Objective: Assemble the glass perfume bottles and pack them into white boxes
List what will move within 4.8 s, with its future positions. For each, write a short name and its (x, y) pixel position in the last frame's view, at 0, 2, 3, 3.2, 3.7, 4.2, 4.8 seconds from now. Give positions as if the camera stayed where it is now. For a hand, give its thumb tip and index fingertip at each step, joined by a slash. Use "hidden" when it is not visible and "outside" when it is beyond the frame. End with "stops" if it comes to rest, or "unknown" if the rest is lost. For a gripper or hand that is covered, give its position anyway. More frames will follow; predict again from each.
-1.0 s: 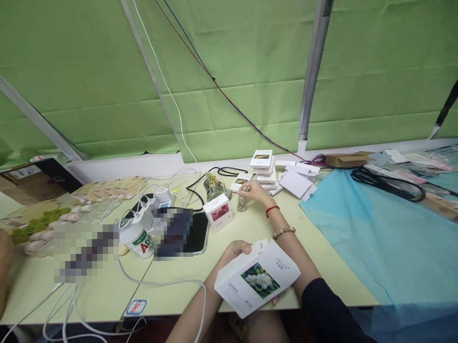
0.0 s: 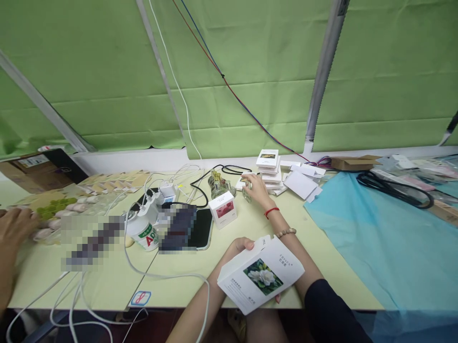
white box with white flower picture: (260, 275) (259, 272) (261, 269) (253, 255) (246, 218) (250, 216) (259, 221)
clear glass perfume bottle: (247, 193) (241, 196) (244, 197) (245, 201) (268, 209) (265, 197) (287, 194)
left hand: (253, 247)/(287, 257) (251, 245)/(286, 256) (251, 241)/(283, 253) (245, 229)/(277, 245) (231, 202)/(256, 204) (254, 211)/(244, 200) (263, 215)/(252, 202)
right hand: (245, 186)/(240, 177) (242, 189)/(233, 178) (241, 192)/(233, 181) (239, 199)/(232, 183) (264, 203)/(256, 192) (260, 205)/(260, 191) (290, 189)/(291, 184)

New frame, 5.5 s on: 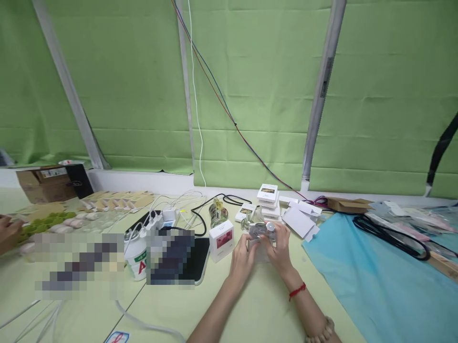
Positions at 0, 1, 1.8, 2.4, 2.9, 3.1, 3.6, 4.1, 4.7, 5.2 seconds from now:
white box with white flower picture: (260, 247) (261, 258) (264, 257) (262, 254) (263, 253) (259, 248) stops
clear glass perfume bottle: (260, 232) (263, 242) (267, 240) hidden hidden hidden hidden hidden hidden hidden
left hand: (256, 243)/(254, 241) (256, 246)/(254, 234) (257, 245)/(258, 234) (257, 244)/(254, 230) (257, 244)/(255, 230) (252, 241)/(249, 228) (248, 238)/(250, 226) stops
right hand: (263, 233)/(264, 223) (261, 235)/(265, 221) (266, 233)/(269, 235) (264, 237)/(265, 242) (268, 234)/(268, 243) (264, 235)/(261, 238) (262, 235)/(261, 226) (265, 234)/(260, 228) (267, 232)/(263, 227) (267, 233)/(260, 234)

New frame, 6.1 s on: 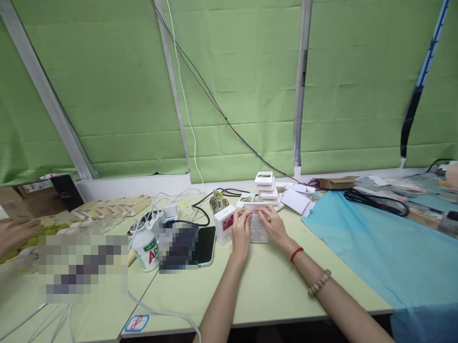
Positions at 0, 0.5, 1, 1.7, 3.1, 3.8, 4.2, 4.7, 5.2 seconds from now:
left hand: (248, 216)/(253, 214) (252, 217)/(253, 216) (253, 217)/(253, 216) (252, 216)/(255, 214) (253, 216)/(253, 211) (257, 218)/(254, 211) stops

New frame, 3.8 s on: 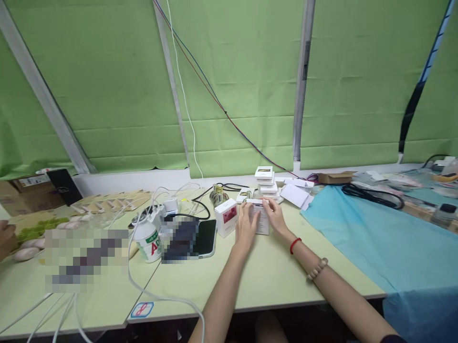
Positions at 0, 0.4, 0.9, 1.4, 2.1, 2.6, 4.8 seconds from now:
white box with white flower picture: (259, 218) (260, 219) (259, 218) (259, 219) (259, 216) (257, 214) (229, 223)
left hand: (257, 211)/(254, 204) (260, 212)/(257, 208) (259, 213)/(257, 206) (258, 212)/(255, 206) (263, 220)/(253, 204) (266, 224)/(251, 198) (254, 215)/(255, 206)
right hand: (263, 200)/(258, 200) (264, 202)/(258, 204) (263, 202)/(257, 203) (263, 205)/(256, 207) (256, 209)/(258, 200) (263, 205)/(261, 196) (250, 216)/(247, 219)

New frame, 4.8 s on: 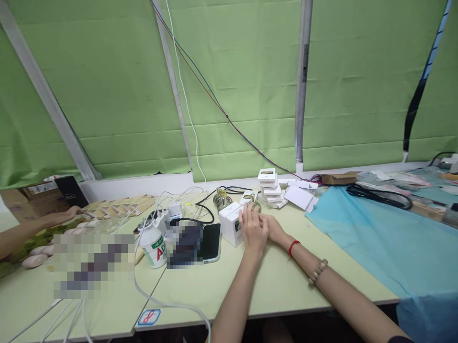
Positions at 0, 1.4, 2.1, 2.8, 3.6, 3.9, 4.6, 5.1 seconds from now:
white box with white flower picture: (235, 227) (235, 226) (240, 219) (247, 215) (253, 215) (253, 215) (251, 215) (247, 215)
white box with red picture: (227, 218) (229, 219) (233, 214) (241, 211) (249, 209) (249, 208) (247, 207) (238, 212)
left hand: (259, 218)/(260, 209) (251, 214)/(247, 204) (232, 211)/(225, 204) (238, 212)/(236, 205) (241, 210)/(242, 204) (241, 210)/(241, 203) (258, 213)/(238, 202) (254, 219)/(230, 207)
right hand: (255, 219)/(253, 222) (257, 226)/(249, 221) (253, 228)/(248, 223) (252, 224)/(252, 203) (252, 220)/(255, 203) (253, 219)/(255, 202) (255, 226)/(255, 208) (259, 228)/(256, 216)

